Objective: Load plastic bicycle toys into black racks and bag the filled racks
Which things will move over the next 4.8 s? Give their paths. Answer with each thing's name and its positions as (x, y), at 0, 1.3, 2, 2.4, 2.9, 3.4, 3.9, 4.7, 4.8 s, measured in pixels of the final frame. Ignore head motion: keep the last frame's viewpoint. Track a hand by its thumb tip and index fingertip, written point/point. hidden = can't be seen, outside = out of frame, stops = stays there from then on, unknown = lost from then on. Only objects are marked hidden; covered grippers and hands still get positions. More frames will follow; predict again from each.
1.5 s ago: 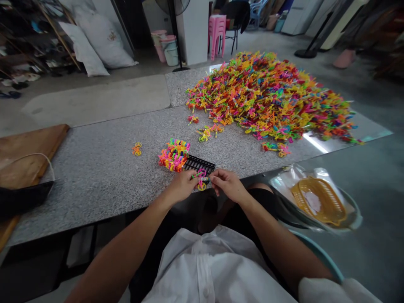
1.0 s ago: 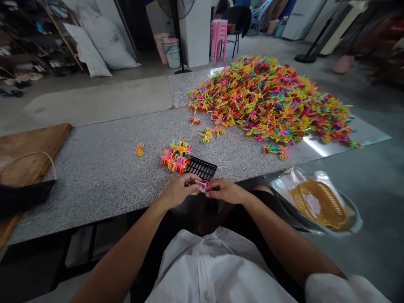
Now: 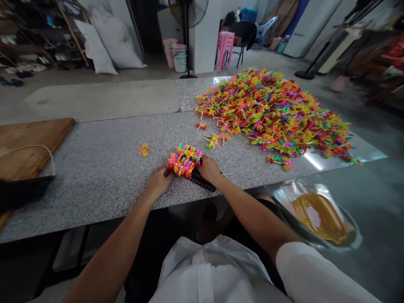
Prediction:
yellow and pink toy bicycle: (224, 138) (224, 138) (211, 156) (202, 162) (209, 163) (193, 175) (189, 175) hidden hidden
yellow and green toy bicycle: (212, 141) (216, 149) (194, 147) (194, 147) (194, 147) (194, 147) (194, 147) (204, 153) (200, 158)
left hand: (173, 173)/(173, 169) (173, 173)/(172, 170) (167, 175)/(166, 172) stops
right hand: (196, 160)/(200, 160) (210, 150)/(216, 154) (204, 164)/(208, 167) (197, 170)/(203, 174) (210, 168)/(212, 171) (190, 179)/(190, 177) (188, 181)/(190, 179) (197, 158)/(197, 162) (195, 164)/(195, 166)

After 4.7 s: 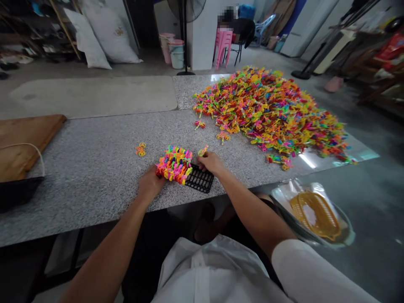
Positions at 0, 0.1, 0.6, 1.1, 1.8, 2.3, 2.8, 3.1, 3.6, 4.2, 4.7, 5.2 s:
yellow and green toy bicycle: (203, 152) (200, 158) (195, 161) (196, 160) (193, 161) (190, 160) hidden hidden hidden hidden hidden hidden
orange and yellow toy bicycle: (223, 136) (223, 136) (223, 136) (223, 136) (223, 136) (223, 136) (219, 138) (213, 164) (192, 175) (196, 172) (189, 173) hidden
left hand: (166, 174)/(163, 174) (166, 174)/(162, 174) (166, 174)/(162, 173) (152, 172)/(152, 164) (188, 165)/(188, 152) (191, 165)/(189, 153) (191, 163)/(190, 153) (190, 164)/(192, 156) (188, 160)/(193, 153) (189, 161)/(194, 154) (187, 161)/(191, 153) (183, 164)/(187, 158)
right hand: (197, 158)/(196, 162) (194, 164)/(194, 166) (194, 167)/(193, 164) (194, 166)/(193, 165) (190, 166)/(191, 164) (191, 167)/(190, 165) (222, 143)/(222, 145) (202, 169)/(202, 171) (190, 180)/(191, 176) (194, 178)/(194, 176) (190, 180)/(189, 178) (220, 141)/(222, 137)

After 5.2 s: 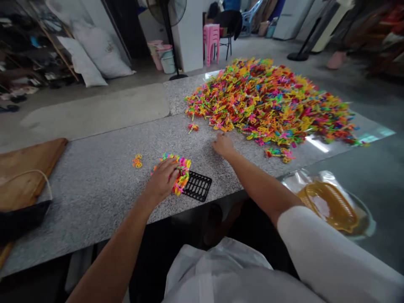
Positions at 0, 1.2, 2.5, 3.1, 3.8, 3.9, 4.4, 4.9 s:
black plastic rack: (186, 182) (184, 181) (181, 184) (177, 180) (180, 179) stops
red and pink toy bicycle: (193, 127) (211, 153) (189, 169) hidden hidden hidden hidden hidden
teal, green and red toy bicycle: (272, 152) (272, 152) (272, 152) (272, 152) (271, 149) (270, 149) (239, 162) (239, 162)
pink toy bicycle with yellow wheels: (287, 156) (287, 156) (287, 156) (287, 156) (287, 156) (287, 156) (287, 156) (274, 155)
left hand: (177, 172)/(182, 165) (185, 176)/(183, 164) (184, 169)/(186, 159) (188, 171)/(184, 159) (187, 171)/(184, 158) (187, 171)/(184, 158) (187, 170)/(184, 159) (216, 178)/(218, 170)
right hand: (215, 142)/(217, 137) (211, 157)/(214, 154) (188, 174)/(191, 173) (211, 162)/(209, 162) (262, 153)/(264, 152) (262, 154)/(266, 154) (260, 155)/(257, 152) (261, 161)/(261, 162)

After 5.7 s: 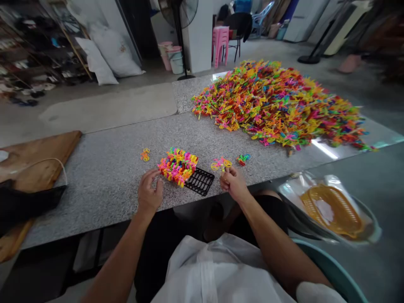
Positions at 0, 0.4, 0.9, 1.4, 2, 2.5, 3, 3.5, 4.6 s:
pink toy bicycle with yellow wheels: (221, 165) (196, 177) (207, 179) (193, 180) (194, 183) (188, 179) hidden hidden hidden
orange and pink toy bicycle: hidden hidden hidden hidden hidden hidden (232, 125) (221, 144) (201, 164)
left hand: (159, 179)/(160, 173) (186, 184)/(187, 176) (170, 178)/(171, 174) unknown
right hand: (221, 171)/(230, 174) (200, 193)/(211, 188) (197, 191)/(201, 192) (193, 184)/(193, 187) (194, 185)/(192, 185) (189, 188)/(190, 185) (234, 128)/(238, 124) (229, 150)/(229, 150) (196, 171)/(196, 171)

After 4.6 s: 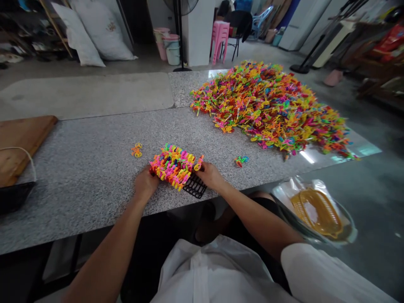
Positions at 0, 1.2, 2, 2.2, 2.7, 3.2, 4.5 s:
green and magenta toy bicycle: hidden (224, 132) (221, 150) (220, 158) (215, 170) (225, 160) (192, 180)
yellow toy bicycle: hidden (217, 135) (213, 154) stops
orange and red toy bicycle: hidden (212, 134) (207, 156) stops
pink and yellow toy bicycle: hidden (214, 130) (207, 148) stops
right hand: (193, 170)/(193, 170) (216, 143)/(219, 136) (230, 155)/(229, 156) (215, 165)/(216, 167) (205, 177)/(206, 177) (229, 172)/(234, 175) (190, 186)/(194, 183)

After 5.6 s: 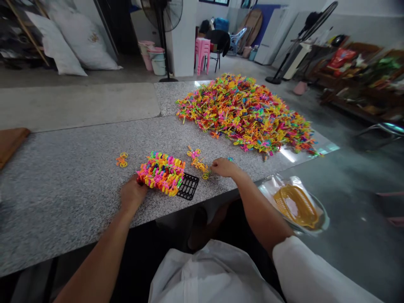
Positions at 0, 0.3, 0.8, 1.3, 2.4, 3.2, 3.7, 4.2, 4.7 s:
yellow toy bicycle: (205, 172) (203, 179) (195, 149) (141, 156) stops
orange and red toy bicycle: (196, 163) (196, 163) (196, 163) (196, 164) (200, 161) (189, 168) (184, 169) hidden hidden
pink and yellow toy bicycle: (194, 154) (194, 154) (194, 154) (194, 154) (194, 154) (194, 154) (194, 154) (206, 164) (206, 167)
right hand: (209, 168)/(211, 172) (202, 181)/(200, 175) (195, 152)/(197, 153) (204, 164)/(202, 163) (191, 168)/(193, 172) (187, 175)/(187, 175) (187, 175)/(186, 176) (207, 172)/(206, 170) (210, 170)/(213, 170)

